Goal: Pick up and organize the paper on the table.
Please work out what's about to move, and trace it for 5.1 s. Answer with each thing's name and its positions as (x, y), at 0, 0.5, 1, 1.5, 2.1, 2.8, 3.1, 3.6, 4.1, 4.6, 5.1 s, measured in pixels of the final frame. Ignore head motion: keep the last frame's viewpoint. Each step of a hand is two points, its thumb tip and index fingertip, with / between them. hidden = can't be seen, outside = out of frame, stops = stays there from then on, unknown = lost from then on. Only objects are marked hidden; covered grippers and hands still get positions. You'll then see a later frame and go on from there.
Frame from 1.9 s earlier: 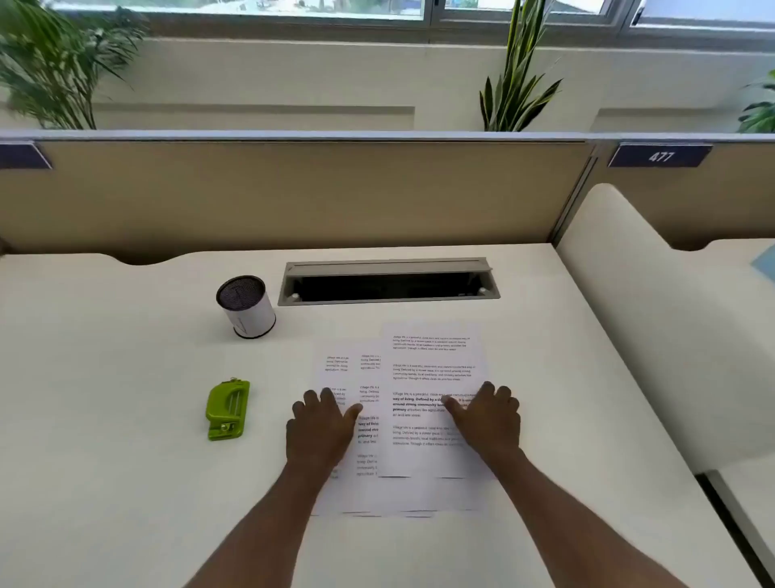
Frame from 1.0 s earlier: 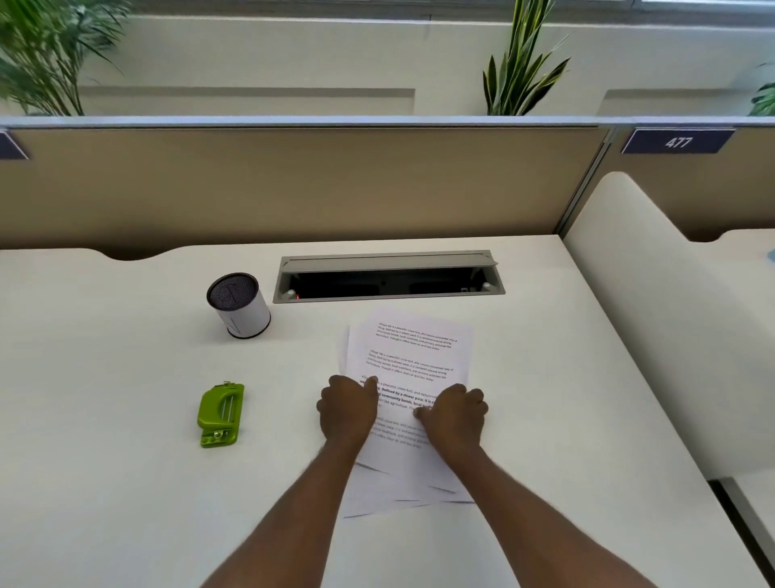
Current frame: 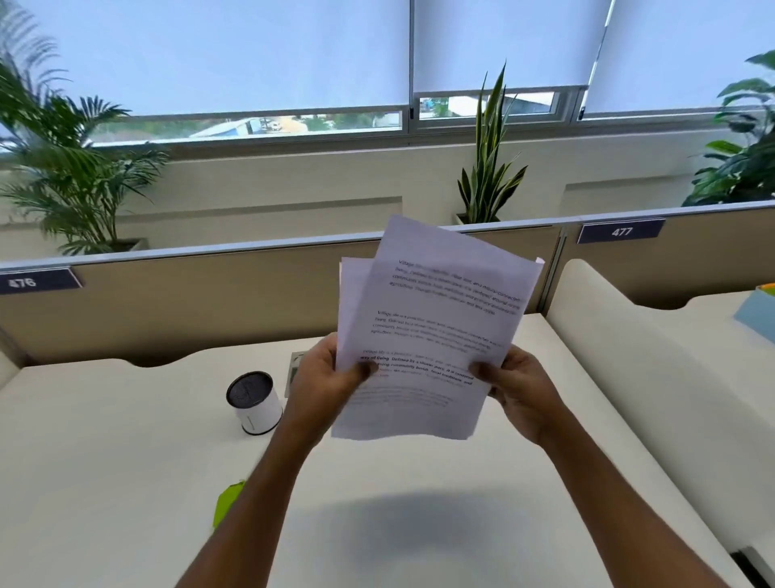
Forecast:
stack of printed paper sheets: (424, 337) (425, 419) (423, 425) (419, 423) (423, 417) (410, 400) (415, 448) (414, 438) (421, 412) (431, 416) (418, 398)
left hand: (380, 365)/(370, 350) (374, 442)/(368, 437) (374, 435)/(374, 436) (359, 404)/(357, 397) (366, 402)/(344, 413) (344, 422)/(339, 413) (353, 466)/(348, 461) (351, 460)/(345, 452) (328, 402)/(325, 406) (398, 384)/(393, 410) (373, 385)/(373, 392)
right hand: (470, 369)/(462, 346) (458, 427)/(464, 406) (460, 430)/(458, 418) (463, 422)/(462, 428) (470, 403)/(471, 413) (495, 382)/(489, 372) (486, 447)/(482, 442) (486, 434)/(480, 431) (494, 366)/(490, 380) (468, 362)/(471, 377) (492, 341)/(489, 342)

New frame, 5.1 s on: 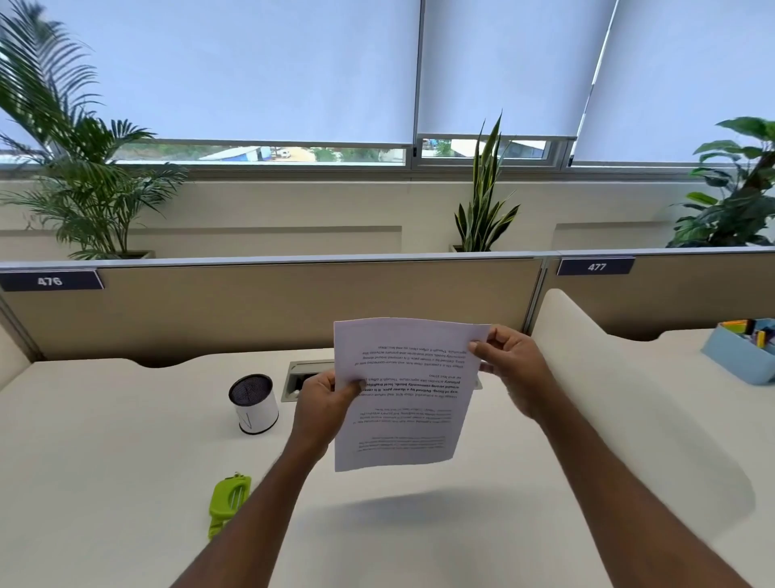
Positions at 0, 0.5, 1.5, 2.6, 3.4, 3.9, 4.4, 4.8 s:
stack of printed paper sheets: (403, 393) (401, 421) (421, 409) (393, 421) (412, 421) (419, 418) (404, 417) (396, 409)
left hand: (365, 380)/(365, 386) (362, 412)/(362, 418) (349, 377)/(352, 373) (336, 442)/(331, 439) (331, 418)/(329, 412) (351, 415)/(352, 411) (370, 379)/(372, 395) (358, 385)/(358, 390)
right hand: (469, 347)/(467, 348) (444, 388)/(439, 383) (440, 362)/(443, 378) (456, 403)/(457, 410) (470, 368)/(468, 374) (445, 350)/(442, 358) (469, 376)/(479, 382) (469, 355)/(469, 354)

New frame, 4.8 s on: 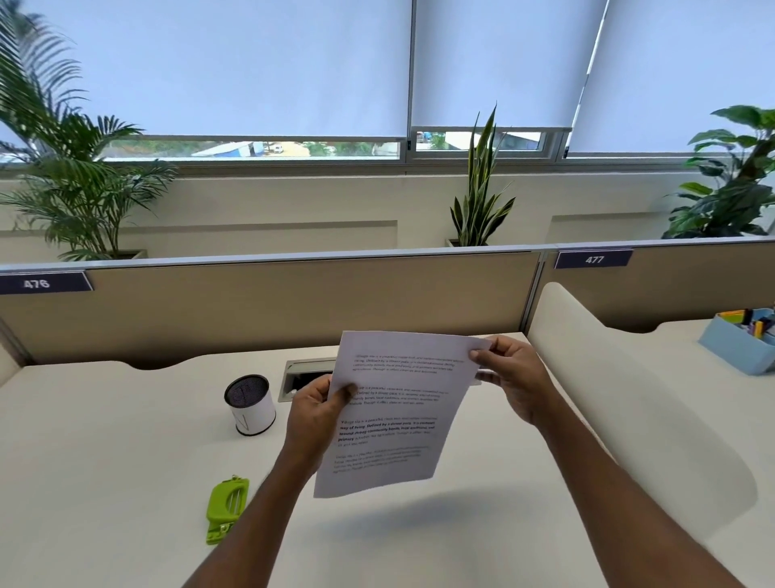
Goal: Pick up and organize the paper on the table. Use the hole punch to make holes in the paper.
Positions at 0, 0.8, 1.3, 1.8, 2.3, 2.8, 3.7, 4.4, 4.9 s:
stack of printed paper sheets: (395, 410) (399, 407) (407, 427) (409, 481) (418, 480) (417, 481) (418, 479) (397, 478) (396, 477)
green hole punch: (226, 508) (226, 508) (226, 508) (226, 508) (226, 508) (240, 501) (343, 465) stops
left hand: (356, 386)/(356, 391) (356, 408)/(362, 407) (362, 408)/(363, 405) (363, 454)/(362, 456) (289, 452)/(289, 442) (240, 491)/(233, 500) (344, 455)/(337, 460) (343, 450)/(339, 454) (340, 456)/(328, 475)
right hand: (468, 353)/(468, 352) (445, 377)/(441, 372) (453, 419)/(447, 413) (454, 474)/(447, 464) (463, 476)/(469, 465) (462, 475)/(464, 468) (461, 476)/(453, 467) (439, 474)/(435, 470) (439, 473)/(431, 465)

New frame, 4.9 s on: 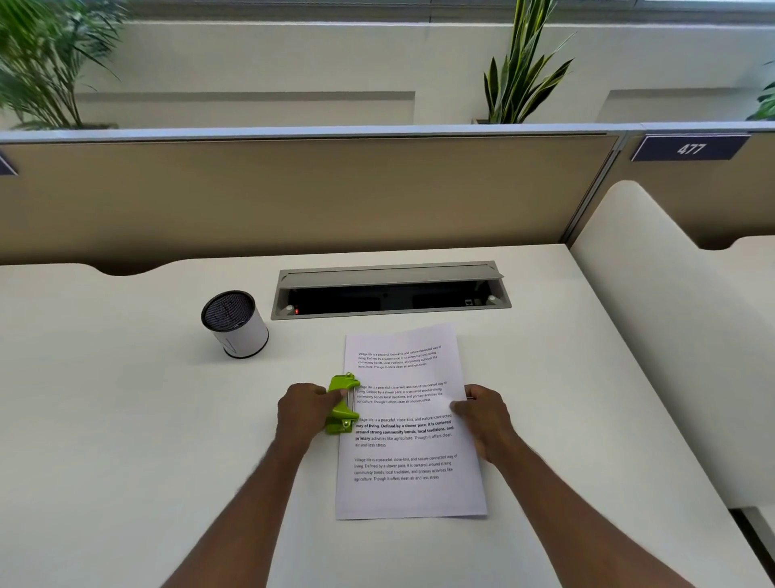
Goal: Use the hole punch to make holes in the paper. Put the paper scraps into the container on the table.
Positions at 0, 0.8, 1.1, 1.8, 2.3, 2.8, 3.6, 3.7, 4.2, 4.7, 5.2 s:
stack of printed paper sheets: (407, 417) (408, 417) (408, 419) (430, 409) (499, 397) (541, 387) (542, 390) (546, 384) stops
left hand: (342, 390)/(329, 411) (341, 396)/(323, 412) (341, 396)/(321, 407) (342, 394)/(322, 410) (452, 373)/(442, 395) (486, 369)/(492, 376) (474, 376)/(474, 381) (453, 377)/(448, 375) (344, 393)/(324, 398) (343, 390)/(336, 406) (334, 389)/(324, 402)
right hand: (457, 414)/(448, 405) (456, 411)/(450, 405) (456, 411)/(452, 407) (481, 411)/(475, 402) (551, 397)/(544, 386) (594, 377)/(590, 372) (530, 366)/(550, 354) (488, 377)/(506, 356) (386, 412)/(398, 382) stops

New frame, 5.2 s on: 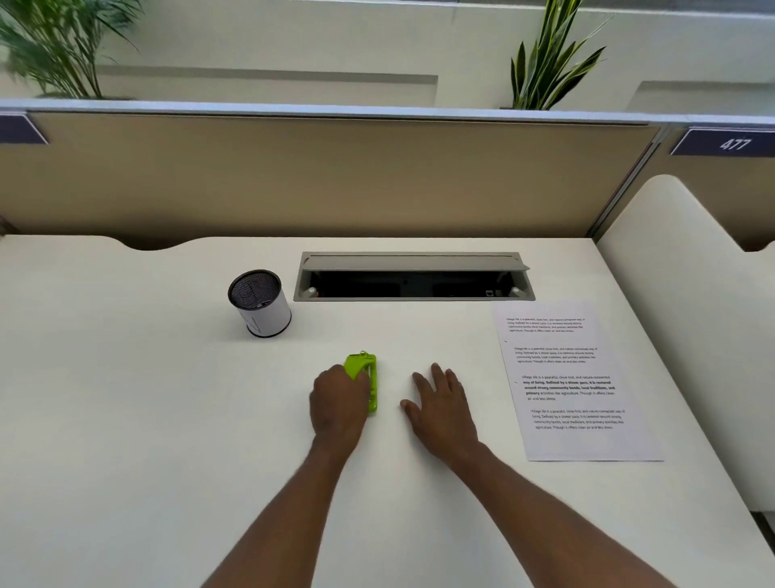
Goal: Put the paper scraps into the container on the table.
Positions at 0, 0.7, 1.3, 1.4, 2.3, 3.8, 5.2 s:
green hole punch: (362, 382) (249, 399) stops
tiny white paper scraps: hidden (373, 368) (388, 366) (385, 365) hidden (399, 374) hidden
left hand: (359, 372)/(348, 385) (247, 393)/(237, 408) (367, 415)/(365, 405) (368, 413)/(366, 411) (361, 400)/(363, 413) (349, 396)/(352, 405) (239, 289)/(252, 279)
right hand: (406, 398)/(418, 371) (411, 394)/(419, 372) (389, 369)/(385, 363) (383, 366)/(379, 363) (380, 360)/(383, 370) (395, 377)/(400, 390) (276, 269)/(278, 280)

